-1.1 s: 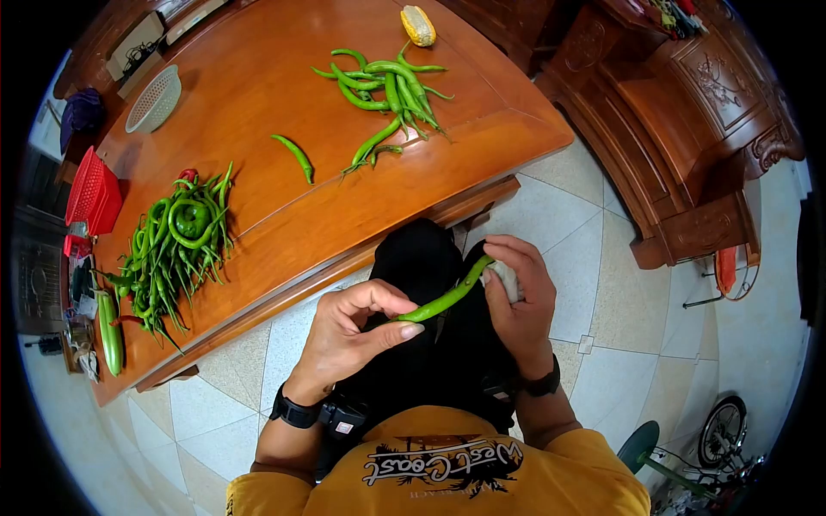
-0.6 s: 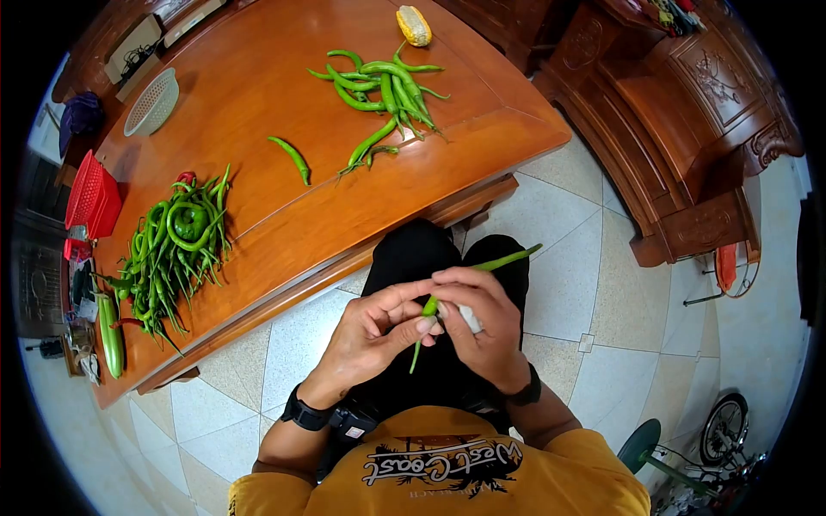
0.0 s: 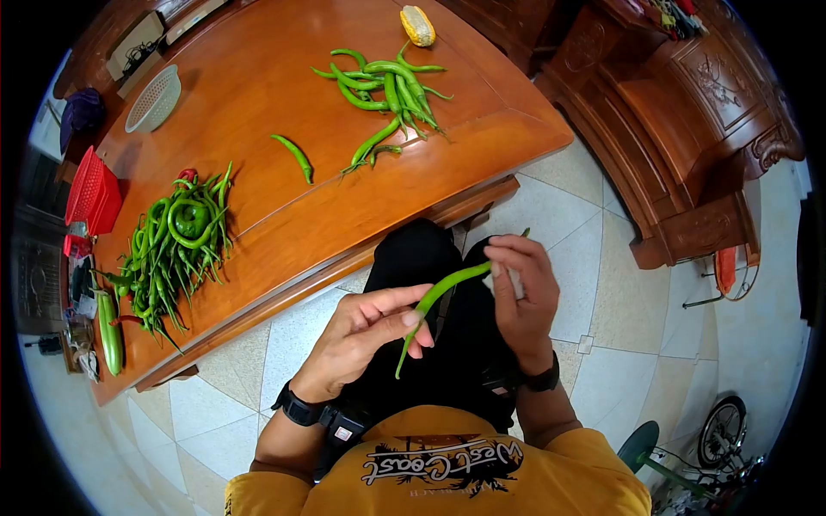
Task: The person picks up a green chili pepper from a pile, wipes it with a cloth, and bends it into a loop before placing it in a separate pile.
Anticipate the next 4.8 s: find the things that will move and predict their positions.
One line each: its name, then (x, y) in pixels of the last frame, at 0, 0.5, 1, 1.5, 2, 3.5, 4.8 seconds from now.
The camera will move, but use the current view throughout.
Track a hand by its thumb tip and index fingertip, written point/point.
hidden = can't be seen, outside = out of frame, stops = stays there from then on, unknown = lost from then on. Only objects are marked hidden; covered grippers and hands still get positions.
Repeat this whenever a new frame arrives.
long green chili pepper: (458, 276) (460, 280) (469, 261) (465, 256) (475, 286) (462, 272) (473, 302)
crumpled white cloth: (512, 281) (508, 281) (454, 326) (445, 317) (520, 265) (488, 287) (539, 264)
left hand: (414, 317)/(431, 289) (417, 317)/(438, 294) (418, 312)/(441, 290) (413, 304)/(436, 282) (426, 327)/(450, 307) (438, 338)/(445, 298) (410, 339)/(438, 313)
right hand: (497, 264)/(492, 251) (492, 263)/(489, 250) (453, 330)/(435, 306) (440, 320)/(430, 319) (522, 262)/(516, 247) (470, 285)/(482, 273) (520, 255)/(529, 244)

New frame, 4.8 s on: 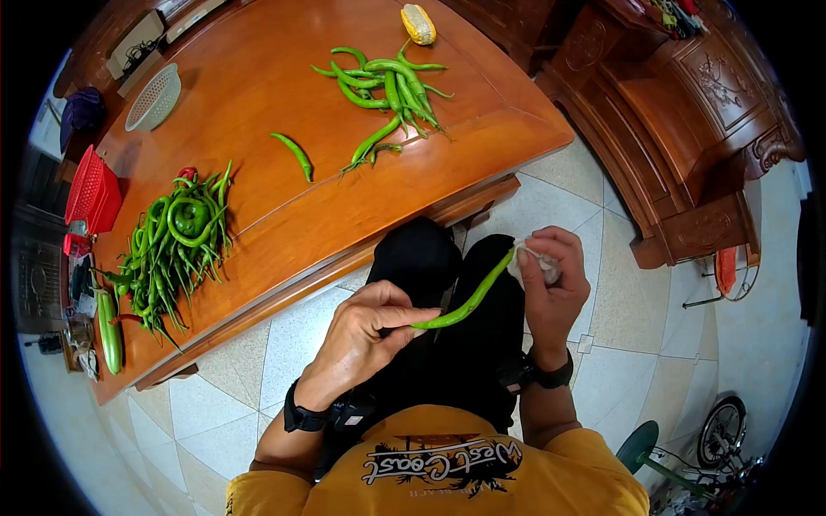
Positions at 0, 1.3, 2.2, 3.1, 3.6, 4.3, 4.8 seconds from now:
long green chili pepper: (474, 302) (461, 274) (462, 273) (462, 260) (461, 279) (473, 296) (464, 254)
crumpled white cloth: (539, 263) (449, 328) (492, 286) (465, 311) (492, 290) (522, 273) (473, 310)
left hand: (410, 338)/(438, 312) (417, 315)/(424, 290) (427, 322)/(440, 293) (409, 308)/(433, 293) (406, 320)/(433, 304) (397, 332)/(429, 323) (414, 311)/(438, 296)
right hand: (520, 255)/(530, 243) (424, 327)/(426, 318) (476, 280)/(481, 270) (443, 308)/(446, 300) (474, 286)/(480, 276) (504, 268)/(513, 258) (448, 309)/(452, 298)

